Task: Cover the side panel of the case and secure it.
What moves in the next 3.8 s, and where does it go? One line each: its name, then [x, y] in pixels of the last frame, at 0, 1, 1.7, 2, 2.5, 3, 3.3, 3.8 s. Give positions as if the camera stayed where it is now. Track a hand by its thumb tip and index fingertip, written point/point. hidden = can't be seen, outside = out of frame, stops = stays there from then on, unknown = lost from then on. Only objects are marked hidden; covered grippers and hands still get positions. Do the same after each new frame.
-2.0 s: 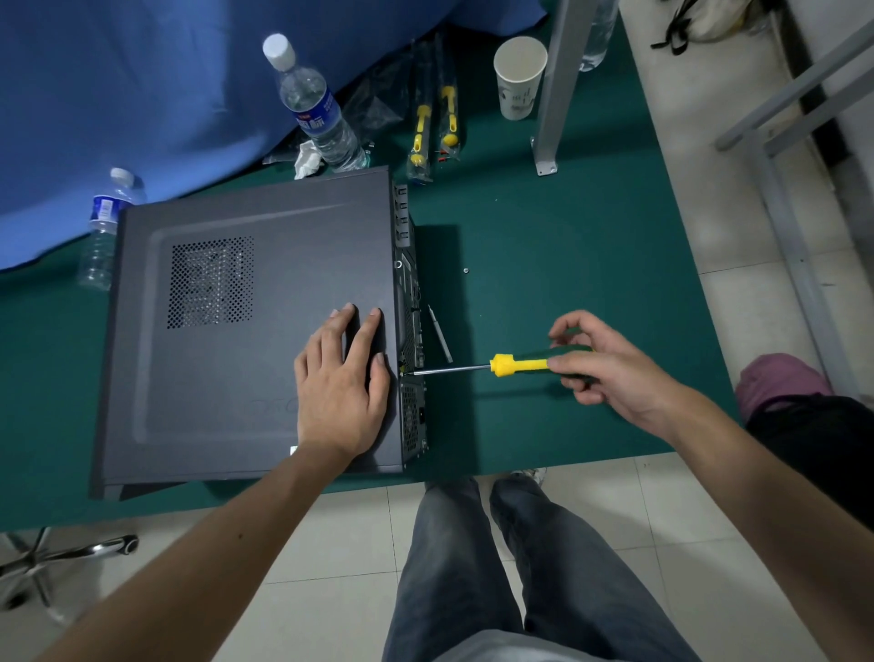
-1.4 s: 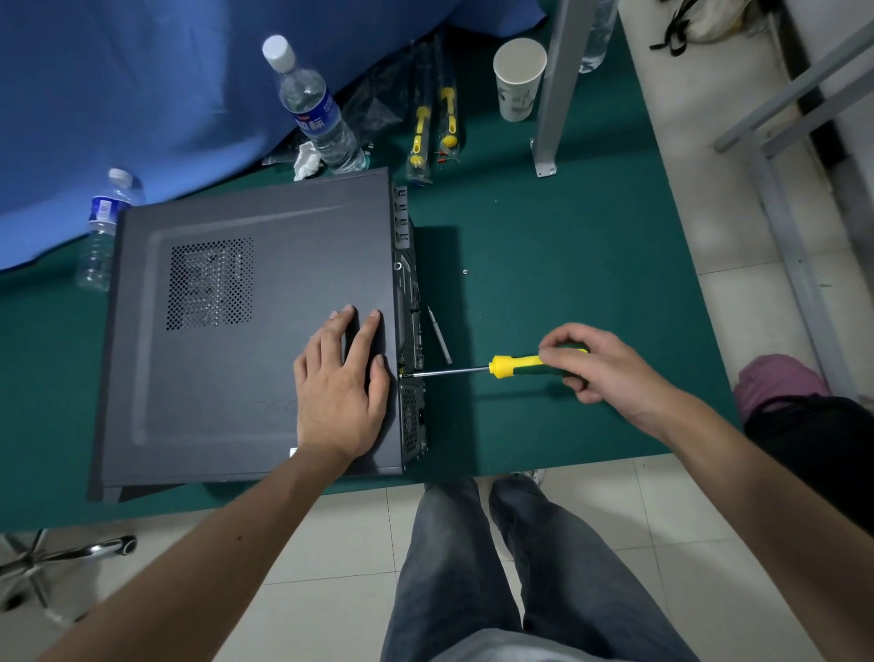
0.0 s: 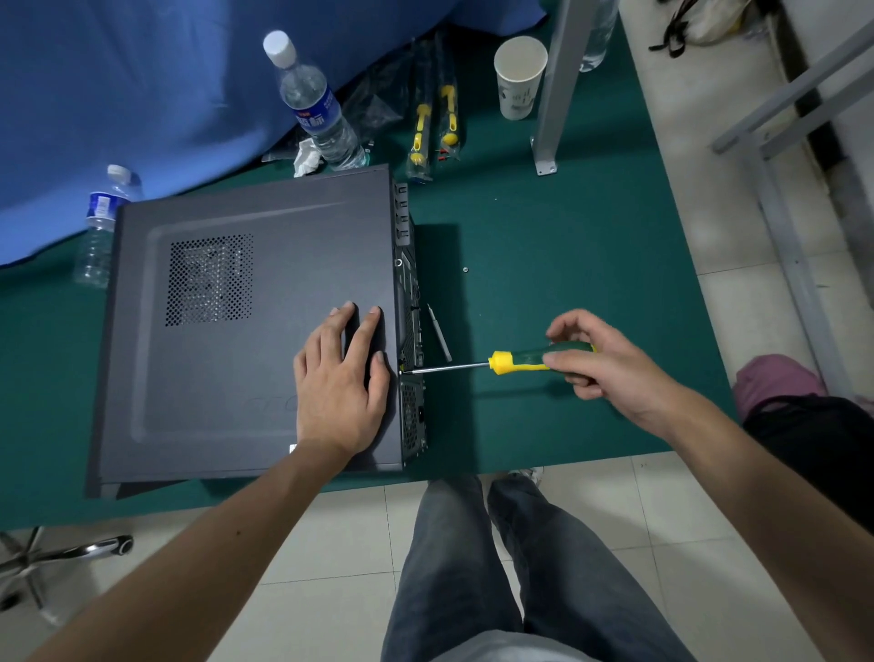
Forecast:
yellow and green screwdriver: [503, 362] [502, 367] [518, 363] [536, 310] [475, 253] [489, 258] [490, 273] [483, 267]
left hand: [375, 354]/[369, 313] [376, 355]/[369, 312] [375, 356]/[370, 316] [376, 303]/[366, 279] [375, 220]/[355, 182] stops
right hand: [544, 350]/[550, 348] [536, 342]/[536, 365] [554, 343]/[551, 359] [532, 348]/[534, 343] [464, 269]/[473, 275] [472, 275]/[474, 279] [475, 291]/[484, 295] [475, 288]/[479, 296]

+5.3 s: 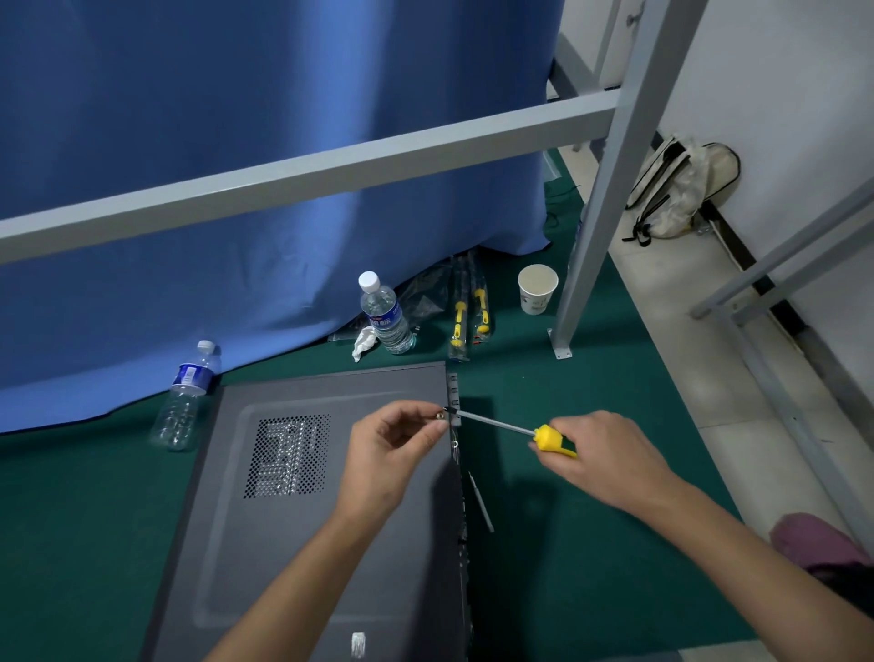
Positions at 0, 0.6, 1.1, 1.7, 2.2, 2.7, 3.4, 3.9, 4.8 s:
yellow and green screwdriver: [546, 438] [550, 444] [538, 426] [544, 422] [548, 384] [531, 379] [525, 381] stops
small metal screw: [442, 414] [452, 439] [444, 427] [465, 422] [480, 372] [473, 370] [468, 367] [467, 369] [461, 371]
left hand: [443, 430]/[439, 417] [444, 442]/[445, 432] [433, 432]/[434, 430] [451, 431]/[453, 427] [467, 376]/[469, 375] [457, 376]/[458, 374] [456, 379]/[455, 376] [452, 381]/[453, 378] [425, 362]/[418, 373]
right hand: [533, 443]/[570, 457] [553, 449]/[575, 451] [557, 441]/[552, 411] [581, 407]/[581, 409] [581, 377]/[589, 376] [562, 371]/[568, 371] [556, 373]/[561, 372] [557, 382]/[563, 377] [547, 359]/[551, 369]

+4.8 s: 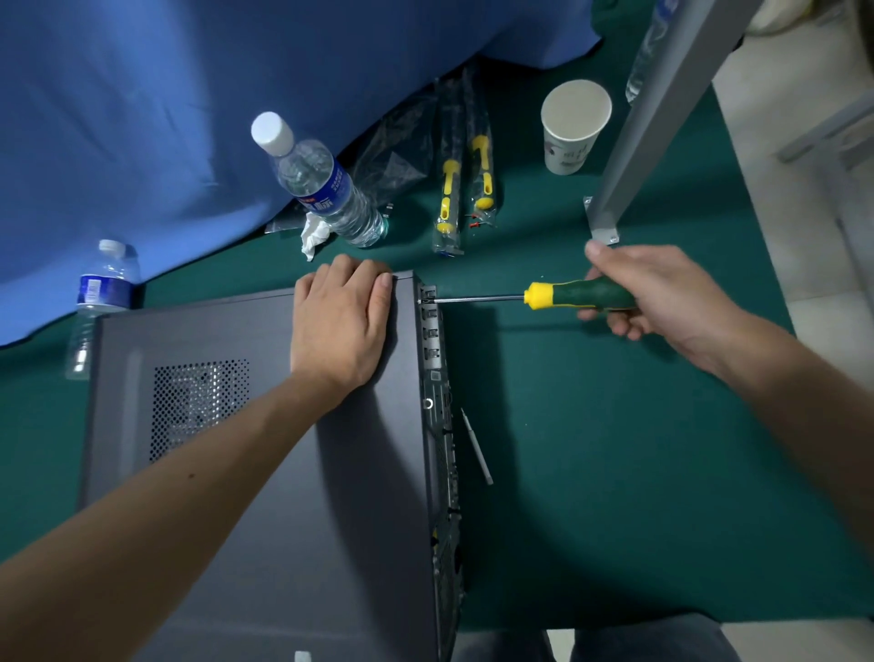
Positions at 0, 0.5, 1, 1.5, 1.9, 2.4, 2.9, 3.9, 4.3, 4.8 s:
yellow and green screwdriver: [539, 296] [538, 289] [538, 287] [537, 291] [536, 289] [537, 287] [536, 284] [538, 289] [537, 290] [574, 337]
right hand: [584, 262]/[589, 278] [590, 253]/[596, 275] [591, 263]/[601, 263] [589, 248]/[590, 281] [591, 255]/[594, 270] [594, 253]/[594, 273] [591, 259]/[591, 262] [584, 264]/[587, 274] [575, 274]/[577, 281] [592, 373]/[587, 373]

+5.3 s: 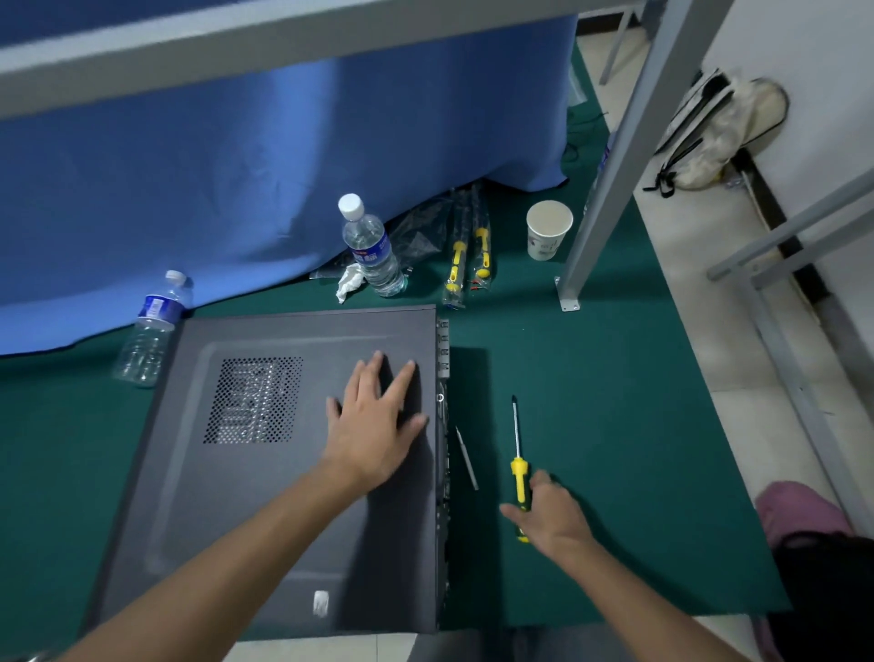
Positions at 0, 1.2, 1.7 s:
dark gray computer case: [289, 464] [312, 453] [324, 455]
left hand: [422, 415]/[406, 357] [185, 525]/[115, 491] [170, 522]/[151, 527]
right hand: [503, 501]/[528, 493] [372, 555]/[445, 486] [389, 533]/[451, 472]

